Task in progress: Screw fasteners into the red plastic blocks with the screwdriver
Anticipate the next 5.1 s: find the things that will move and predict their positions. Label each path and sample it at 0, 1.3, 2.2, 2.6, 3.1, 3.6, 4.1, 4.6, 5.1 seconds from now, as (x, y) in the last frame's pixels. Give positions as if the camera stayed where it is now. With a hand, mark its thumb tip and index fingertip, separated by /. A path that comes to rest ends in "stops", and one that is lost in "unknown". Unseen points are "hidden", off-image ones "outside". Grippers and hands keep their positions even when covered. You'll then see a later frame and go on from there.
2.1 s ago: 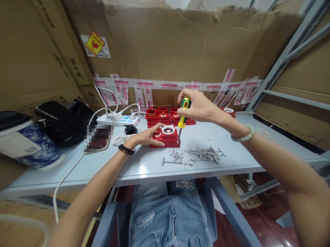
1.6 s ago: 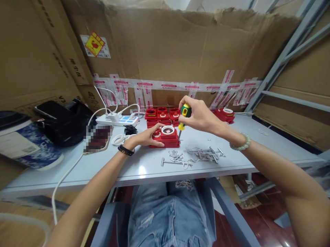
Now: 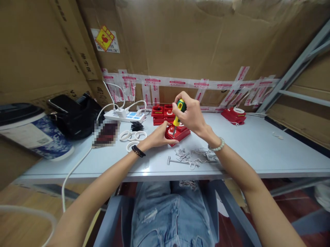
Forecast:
left hand: (179, 142)/(170, 131) (178, 136)/(174, 123) (184, 124)/(178, 118) (183, 126)/(179, 122) (182, 128)/(176, 119) (182, 128)/(176, 114) (182, 127)/(177, 117) (181, 124)/(179, 115) (181, 127)/(180, 120)
right hand: (174, 105)/(176, 106) (168, 110)/(170, 106) stops

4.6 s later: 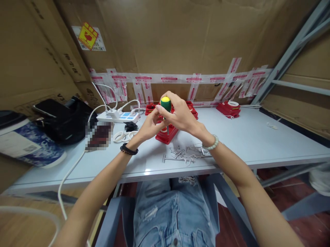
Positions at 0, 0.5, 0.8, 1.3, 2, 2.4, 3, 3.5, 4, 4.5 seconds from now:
green and yellow screwdriver: (166, 115) (168, 114) (167, 114) (167, 114) (166, 114) (165, 114) (166, 113) (166, 113) (170, 110) (181, 118)
left hand: (171, 121)/(170, 112) (171, 124)/(171, 117) (173, 125)/(170, 113) (172, 124)/(171, 117) (172, 125)/(169, 112) (172, 124)/(167, 115) (169, 122)/(168, 117) (169, 122)/(169, 116) (171, 130)/(171, 121) (169, 133)/(168, 135)
right hand: (157, 106)/(164, 106) (158, 106)/(162, 103) (158, 107)/(161, 103) (159, 106)/(159, 99) (159, 107)/(157, 95) (159, 107)/(156, 94) (162, 105)/(155, 89) (162, 105)/(156, 89) (164, 97)/(160, 83) (171, 110)/(167, 105)

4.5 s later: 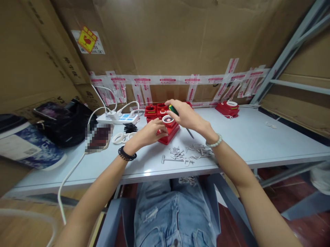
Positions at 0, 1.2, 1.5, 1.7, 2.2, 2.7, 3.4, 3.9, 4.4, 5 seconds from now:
green and yellow screwdriver: (179, 119) (182, 111) (183, 106) (179, 108) (175, 113) (170, 118) (161, 116) (162, 115) stops
left hand: (168, 134)/(167, 136) (162, 137)/(166, 111) (168, 137)/(172, 116) (168, 138)/(168, 117) (165, 139)/(167, 113) (163, 141)/(165, 115) (167, 129)/(167, 123) (167, 126)/(165, 119) (168, 124)/(165, 117) (165, 124)/(166, 120)
right hand: (169, 111)/(165, 106) (179, 87)/(178, 86) (183, 83)/(186, 89) (177, 89)/(181, 94) (171, 98)/(173, 101) (164, 103)/(168, 107) (151, 108)/(156, 103) (154, 107)/(158, 103) (155, 107)/(161, 101) (153, 109)/(158, 104)

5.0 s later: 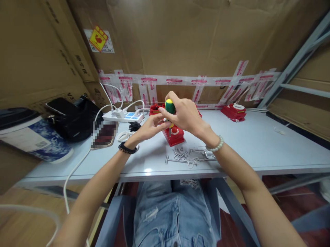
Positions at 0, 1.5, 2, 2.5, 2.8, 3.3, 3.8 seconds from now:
green and yellow screwdriver: (170, 116) (169, 115) (169, 115) (172, 115) (178, 112) (182, 111) (183, 111)
left hand: (172, 125)/(172, 121) (174, 124)/(172, 115) (174, 125)/(174, 117) (172, 136)/(173, 127) (172, 138)/(173, 136) (172, 136)/(170, 136) (175, 135)/(172, 136)
right hand: (160, 109)/(165, 104) (164, 107)/(165, 101) (164, 108)/(162, 100) (167, 104)/(164, 97) (173, 98)/(171, 90) (179, 98)/(176, 89) (180, 97)/(177, 87)

